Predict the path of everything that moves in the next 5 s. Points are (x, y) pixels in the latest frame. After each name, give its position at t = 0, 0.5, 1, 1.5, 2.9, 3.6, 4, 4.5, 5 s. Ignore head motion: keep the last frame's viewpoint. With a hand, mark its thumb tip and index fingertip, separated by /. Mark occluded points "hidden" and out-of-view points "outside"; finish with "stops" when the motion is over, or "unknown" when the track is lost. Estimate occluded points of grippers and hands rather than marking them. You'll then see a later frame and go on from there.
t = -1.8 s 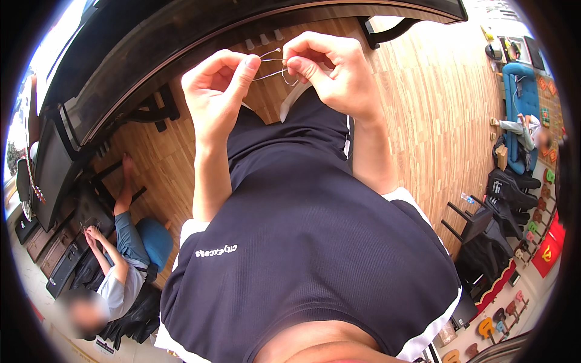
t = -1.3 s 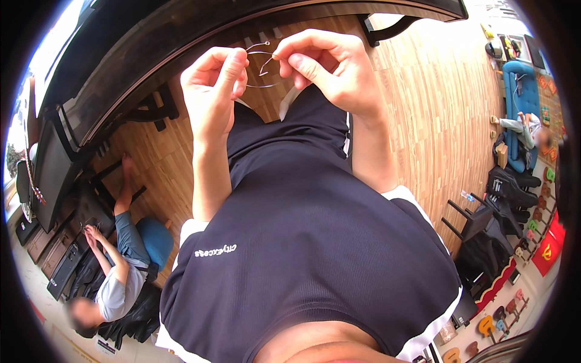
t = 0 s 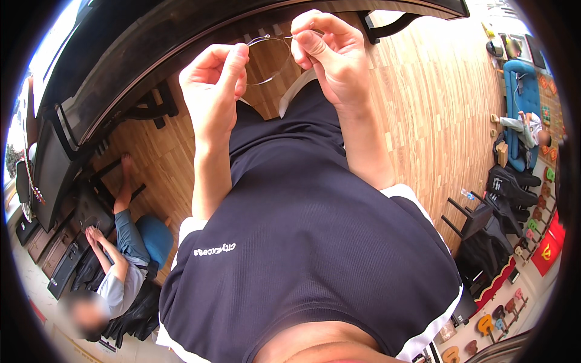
coiled metal guitar string: (265, 60) (272, 68) (275, 74) (260, 60) (266, 43) (264, 41) (256, 38) (265, 50) (272, 65)
left hand: (245, 48)/(247, 56) (260, 64)/(259, 64) (262, 61)/(262, 62) (231, 43)/(237, 47) (251, 56)/(244, 31) (241, 53)/(234, 37) (225, 47)/(231, 40) (240, 51)/(242, 44) (260, 55)/(261, 50)
right hand: (299, 37)/(297, 33) (282, 42)/(277, 42) (276, 79)/(270, 83) (290, 34)/(277, 33) (296, 29)/(289, 32) (307, 23)/(299, 25) (310, 22)/(303, 23) (293, 37)/(288, 41) (290, 91)/(281, 97)

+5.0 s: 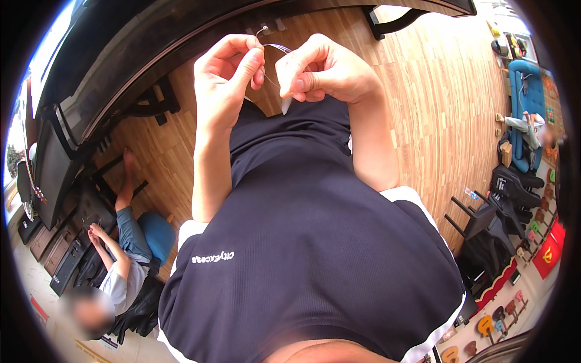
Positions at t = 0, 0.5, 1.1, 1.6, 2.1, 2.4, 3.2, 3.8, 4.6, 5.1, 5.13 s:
coiled metal guitar string: (273, 62) (269, 47) (272, 44) (268, 42) (265, 50) (265, 63) (272, 55) (252, 39) (257, 29) (283, 31) (287, 28)
left hand: (261, 51)/(262, 46) (246, 47)/(246, 45) (247, 47)/(247, 45) (243, 44)/(245, 43) (236, 45)/(238, 39) (252, 47)/(252, 42) (254, 51)/(252, 56) (243, 46)/(241, 48) (204, 32)/(211, 30) outside outside
right hand: (293, 90)/(282, 96) (310, 51)/(291, 46) (298, 35)/(291, 23) (295, 34)/(296, 32) (320, 19)/(312, 17) (285, 52)/(279, 52) (284, 52)/(283, 44) (316, 25)/(315, 24) (385, 19)/(381, 15) (301, 27)/(316, 31) (303, 28)/(318, 31)

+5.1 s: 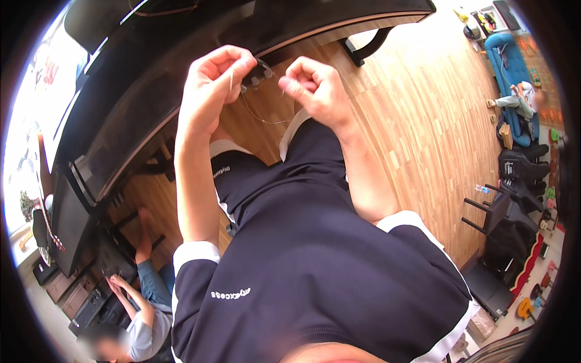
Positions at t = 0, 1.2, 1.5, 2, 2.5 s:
coiled metal guitar string: (267, 89) (331, 68) (290, 47) (291, 48) (264, 52)
left hand: (250, 61)/(251, 65) (315, 76)/(315, 76) (244, 67)/(240, 68) (201, 62)/(208, 49) (184, 57)/(192, 46)
right hand: (280, 85)/(294, 84) (353, 67)/(338, 71) (319, 50)/(295, 58) (345, 10)/(319, 15) outside/(276, 7)

